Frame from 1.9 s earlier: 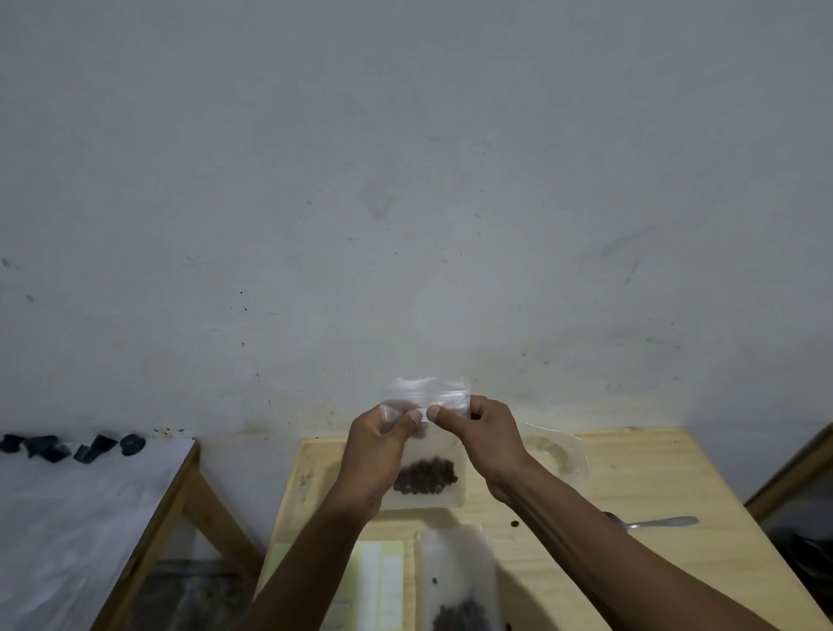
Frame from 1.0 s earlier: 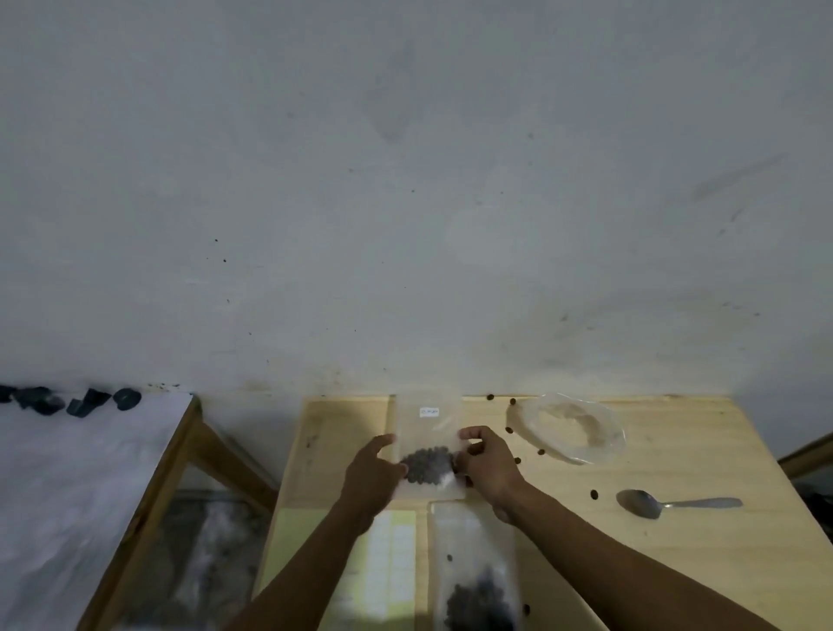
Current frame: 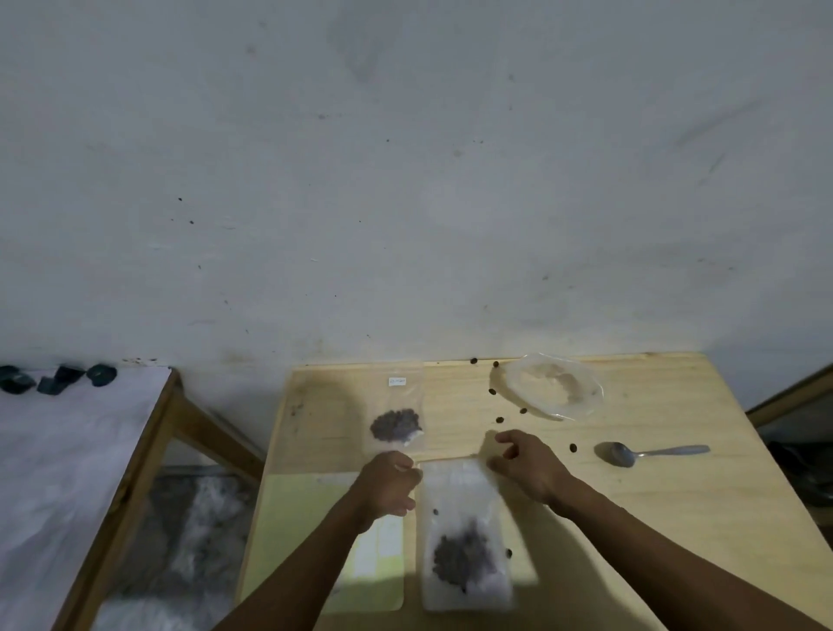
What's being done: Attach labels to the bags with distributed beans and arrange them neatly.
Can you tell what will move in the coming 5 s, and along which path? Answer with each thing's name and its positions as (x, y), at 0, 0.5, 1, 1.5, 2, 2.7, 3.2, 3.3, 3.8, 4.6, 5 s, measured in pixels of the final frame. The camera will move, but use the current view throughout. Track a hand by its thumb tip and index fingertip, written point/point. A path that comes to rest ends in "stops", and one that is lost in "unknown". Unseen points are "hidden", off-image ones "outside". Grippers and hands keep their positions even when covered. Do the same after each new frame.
clear zip bag of coffee beans: (465, 533) (457, 550) (449, 526) (374, 514) (231, 551) (241, 540) (348, 454) (359, 443) (367, 431) (353, 397) (396, 380)
small white label: hidden hidden hidden hidden hidden (351, 474) (355, 390) (362, 381) (368, 375) (348, 337) (394, 341)
left hand: (419, 477)/(414, 471) (426, 509)/(418, 481) (424, 499)/(397, 461) (357, 461)/(368, 469) (197, 499)/(213, 503) (214, 479)/(228, 481) (329, 390)/(337, 401) (347, 384)/(349, 399) (357, 375)/(364, 369) (326, 343)/(324, 346) (378, 397)/(355, 364)
right hand: (488, 460)/(497, 437) (486, 485)/(488, 491) (480, 453)/(469, 456) (423, 434)/(420, 453) (360, 511)/(356, 505) (362, 474)/(355, 480) (353, 394)/(356, 394) (362, 384)/(366, 386) (366, 379)/(413, 343) (387, 406)/(381, 401) (416, 388)/(431, 355)

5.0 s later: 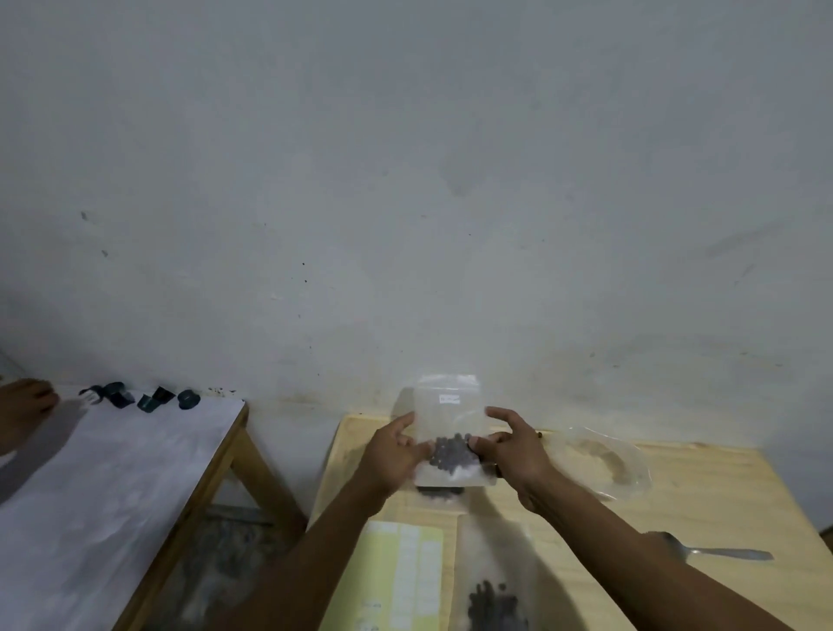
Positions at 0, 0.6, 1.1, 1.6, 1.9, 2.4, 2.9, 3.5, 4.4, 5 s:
clear zip bag of coffee beans: (450, 432) (438, 465) (436, 466) (436, 466) (436, 466) (436, 466) (436, 466) (436, 466) hidden hidden
clear zip bag of coffee beans: (496, 585) (496, 585) (496, 585) (499, 599) (496, 602) (412, 567) (274, 593) (276, 593) (416, 486) (417, 487)
small white label: (449, 398) (439, 442) (438, 441) (438, 441) (438, 441) (438, 441) (438, 441) (438, 441) hidden hidden
small white label: hidden hidden hidden hidden hidden hidden hidden (364, 578) (418, 439) (415, 440)
left hand: (433, 445)/(413, 414) (423, 484)/(416, 479) (418, 478)/(398, 455) (465, 557)/(454, 564) (470, 567)/(462, 557) (398, 538)/(391, 534) (254, 572)/(248, 567) (261, 571)/(253, 565) (399, 452)/(411, 444) (406, 431)/(418, 445)
right hand: (468, 442)/(482, 414) (459, 483)/(457, 475) (484, 482)/(491, 462) (535, 563)/(539, 544) (528, 558)/(541, 559) (452, 511)/(459, 535) (380, 601)/(375, 613) (384, 575)/(373, 582) (426, 436)/(425, 439) (420, 436)/(458, 406)

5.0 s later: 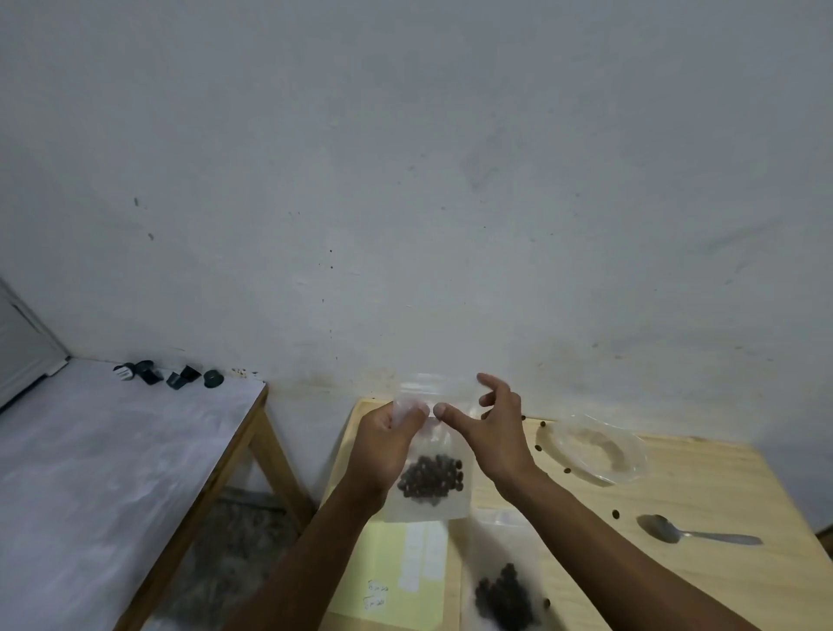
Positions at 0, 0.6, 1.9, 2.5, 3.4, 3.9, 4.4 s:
clear zip bag of coffee beans: (504, 579) (504, 579) (504, 579) (504, 579) (456, 532) (315, 525) (294, 542)
small white label: (431, 411) (448, 404) (448, 421) stops
left hand: (424, 401)/(434, 414) (437, 393)/(445, 404) (424, 462)/(417, 436) (437, 486)/(439, 491) (445, 508)/(436, 497) (302, 512)/(290, 501) (285, 530)/(271, 517)
right hand: (436, 406)/(470, 384) (455, 409)/(461, 417) (454, 466)/(477, 428) (525, 504)/(532, 478) (483, 492)/(491, 502) (392, 567)/(388, 560) (380, 566)/(377, 573)

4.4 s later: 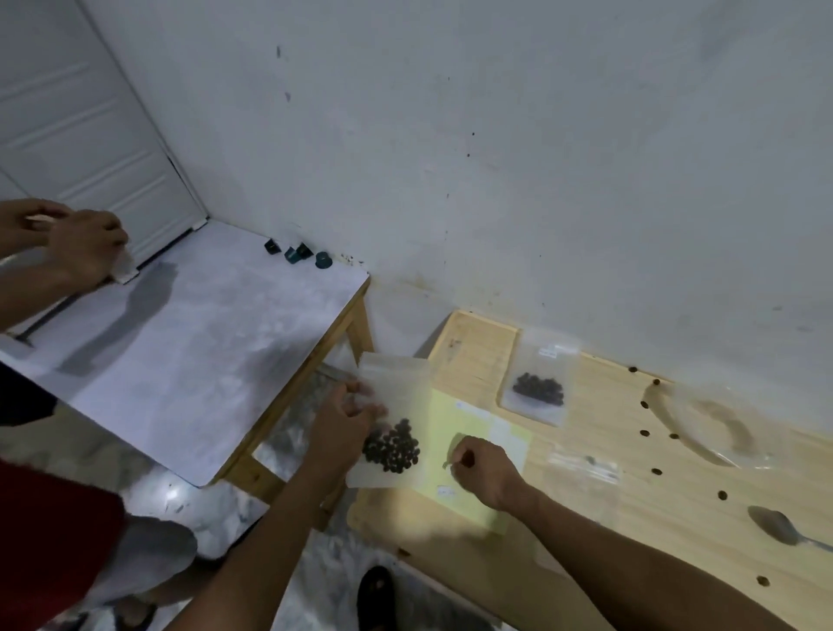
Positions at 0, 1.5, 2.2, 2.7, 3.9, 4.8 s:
clear zip bag of coffee beans: (391, 422) (546, 391) (539, 390) (549, 380) (544, 372) (544, 372)
clear zip bag of coffee beans: (579, 501) (579, 501) (579, 501) (579, 501) (579, 501) (508, 432)
small white label: (446, 463) (550, 352) (540, 351) (558, 356) (549, 348) (549, 348)
left hand: (384, 409)/(372, 395) (548, 340)/(556, 351) (528, 357)/(512, 348) (535, 391)/(523, 365) (526, 434)/(527, 433) (486, 412)/(488, 401)
right hand: (458, 464)/(455, 469) (557, 344)/(576, 355) (560, 411)/(564, 405) (557, 408)/(582, 379) (619, 481)/(632, 463) (567, 410)/(544, 421)

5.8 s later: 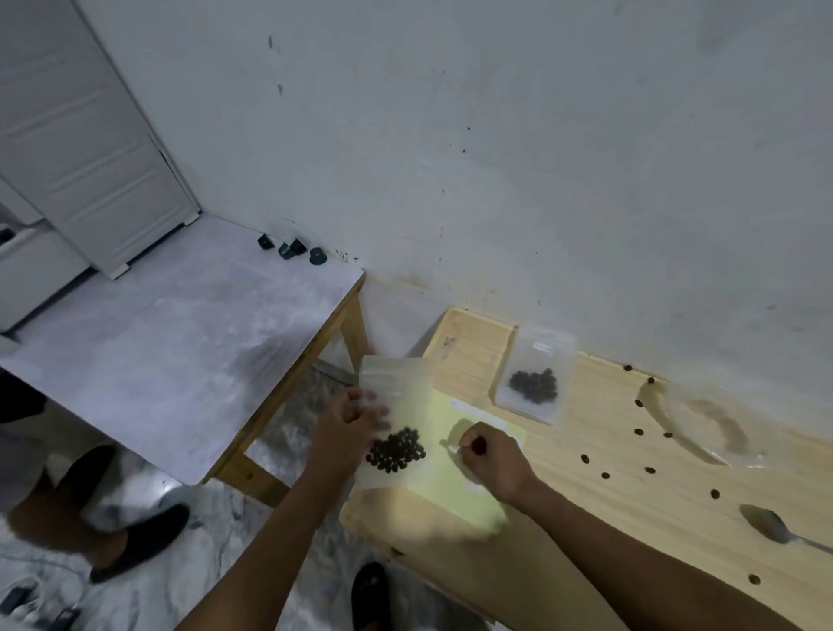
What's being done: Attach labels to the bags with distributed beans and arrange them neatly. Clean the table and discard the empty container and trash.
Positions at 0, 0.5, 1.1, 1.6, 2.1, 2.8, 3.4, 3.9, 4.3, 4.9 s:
clear zip bag of coffee beans: (394, 424) (487, 390) (541, 390) (527, 407) (518, 388) (544, 375) (538, 369) stops
small white label: (453, 449) (495, 356) (546, 355) (532, 366) (523, 349) (554, 354) (544, 347) stops
left hand: (381, 408)/(377, 400) (470, 363)/(475, 362) (527, 365)/(552, 352) (531, 364)/(538, 374) (516, 350)/(513, 358) (530, 403)/(518, 361) (531, 403)/(510, 353) (558, 470)/(555, 428) (573, 562)/(556, 465) (572, 564)/(556, 465)
right hand: (465, 447)/(464, 453) (506, 351)/(503, 352) (552, 350)/(578, 338) (542, 366)/(542, 373) (548, 414)/(550, 399) (565, 417)/(582, 377) (573, 399)/(585, 369) (608, 462)/(598, 466) (597, 461)/(592, 468) (638, 516)/(646, 516)

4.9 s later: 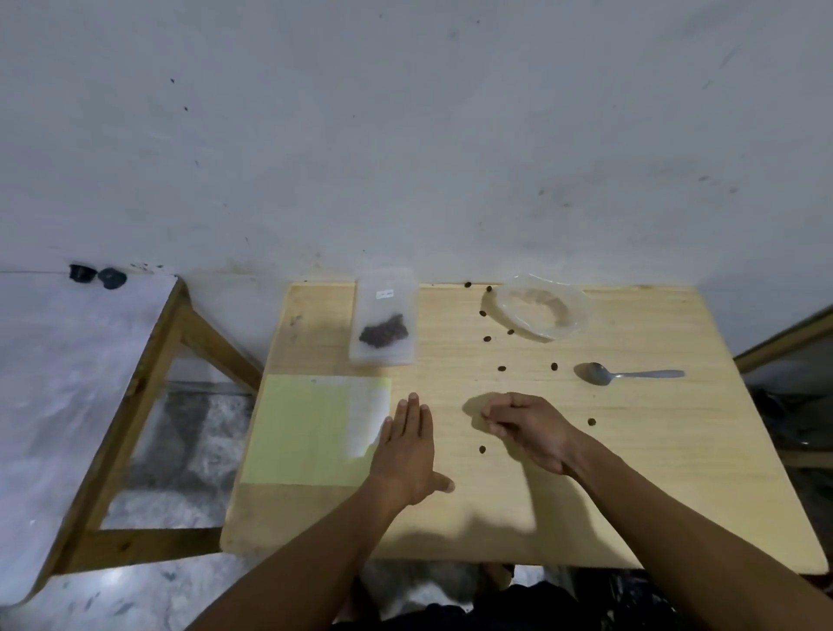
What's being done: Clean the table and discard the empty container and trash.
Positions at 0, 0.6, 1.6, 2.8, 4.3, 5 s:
left hand: (454, 480)/(421, 399) (455, 481)/(422, 401) (522, 432)/(476, 373) (518, 431)/(479, 372) (499, 425)/(460, 360) (500, 426)/(460, 362)
right hand: (486, 417)/(488, 416) (496, 443)/(491, 453) (606, 430)/(608, 427) (569, 364)/(563, 369) (529, 329)/(518, 324) (507, 331)/(502, 332)

